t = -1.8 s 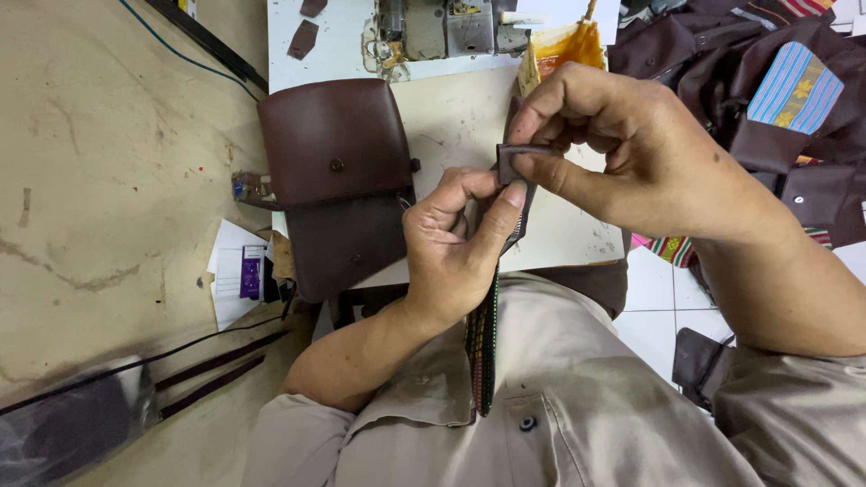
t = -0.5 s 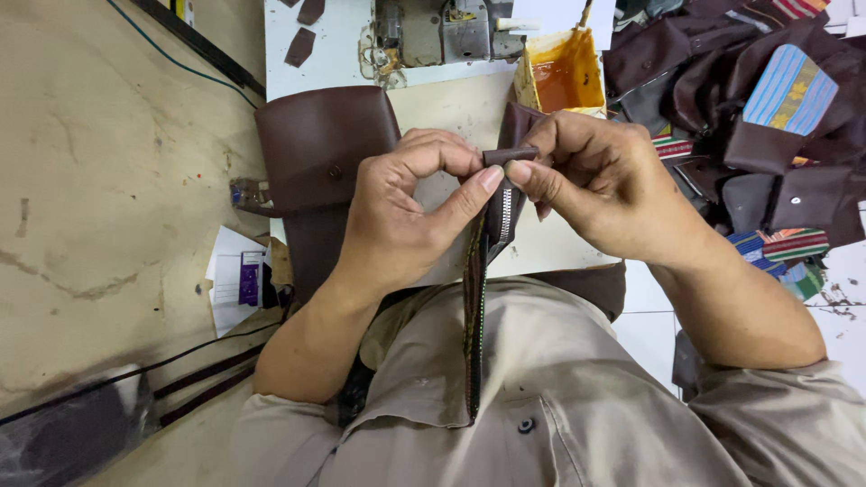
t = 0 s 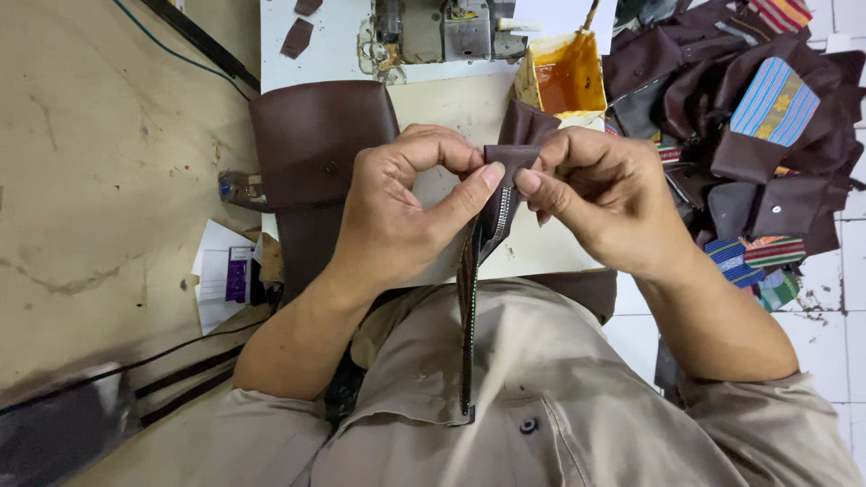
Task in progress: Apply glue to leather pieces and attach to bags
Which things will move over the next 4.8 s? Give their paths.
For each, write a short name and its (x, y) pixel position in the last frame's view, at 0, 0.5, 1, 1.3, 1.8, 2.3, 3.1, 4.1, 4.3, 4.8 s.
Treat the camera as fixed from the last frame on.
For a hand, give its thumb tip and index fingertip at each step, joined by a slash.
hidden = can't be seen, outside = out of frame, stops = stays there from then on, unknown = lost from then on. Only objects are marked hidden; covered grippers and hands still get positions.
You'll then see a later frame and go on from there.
dark brown zippered leather pouch with striped woven panel: (490, 241) (490, 239) (499, 231) (507, 228) (497, 233) (508, 224) (517, 227) (517, 221) (517, 226) (517, 230)
left hand: (496, 171)/(483, 184) (501, 178)/(480, 192) (517, 175)/(500, 178) (523, 170)/(504, 176) (515, 188)/(507, 176) (523, 178)/(517, 175) (545, 146)/(537, 145) (531, 151)/(523, 161) (528, 150)/(521, 164) (502, 155)/(521, 169)
right hand: (522, 178)/(538, 191) (527, 181)/(540, 189) (567, 166)/(549, 185) (557, 173)/(552, 185) (541, 167)/(555, 182) (568, 144)/(551, 161) (549, 155)/(547, 176) (548, 154)/(550, 173) (549, 153)/(548, 171) (587, 147)/(564, 188)

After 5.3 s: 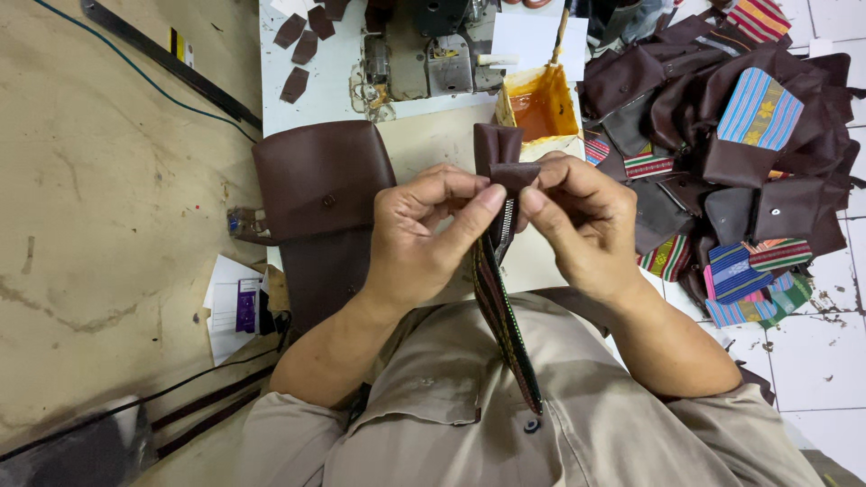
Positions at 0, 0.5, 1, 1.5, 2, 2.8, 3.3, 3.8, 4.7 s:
dark brown zippered leather pouch with striped woven panel: (494, 254) (495, 251) (496, 251) (491, 249) (495, 258) (499, 265) (493, 257) (494, 263) (467, 275)
left hand: (495, 193)/(501, 194) (504, 187)/(498, 194) (510, 180)/(504, 187) (490, 185)/(496, 191) (513, 216)/(498, 216) (510, 216)/(494, 233) (502, 208)/(481, 215) (497, 197)/(489, 208) (482, 250)/(483, 223)
right hand: (527, 194)/(528, 209) (514, 187)/(521, 205) (523, 179)/(528, 194) (547, 168)/(535, 200) (533, 166)/(531, 186) (516, 173)/(524, 196) (522, 186)/(531, 204) (542, 180)/(528, 193) (488, 229)/(459, 201)

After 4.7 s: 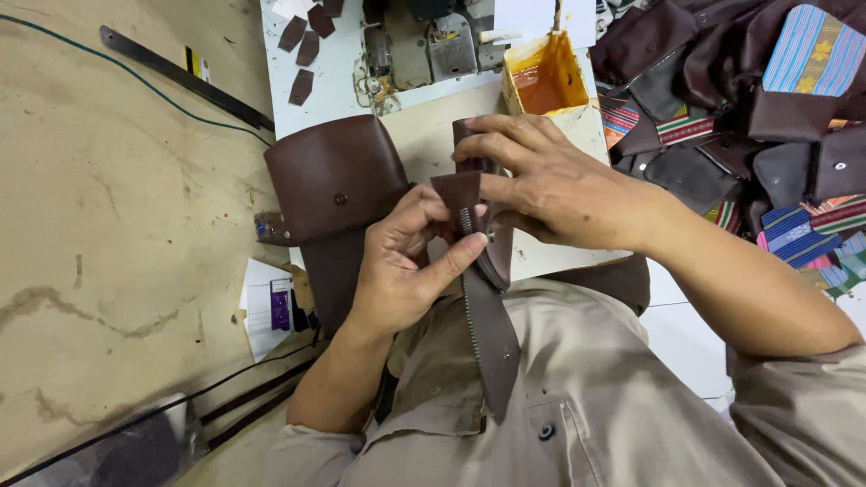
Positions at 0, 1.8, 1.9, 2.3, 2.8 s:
dark brown zippered leather pouch with striped woven panel: (484, 264) (803, 354) stops
right hand: (491, 217)/(458, 191) (683, 226)/(675, 227) (644, 191)/(635, 198) (515, 201)/(514, 211) (509, 202)/(510, 206)

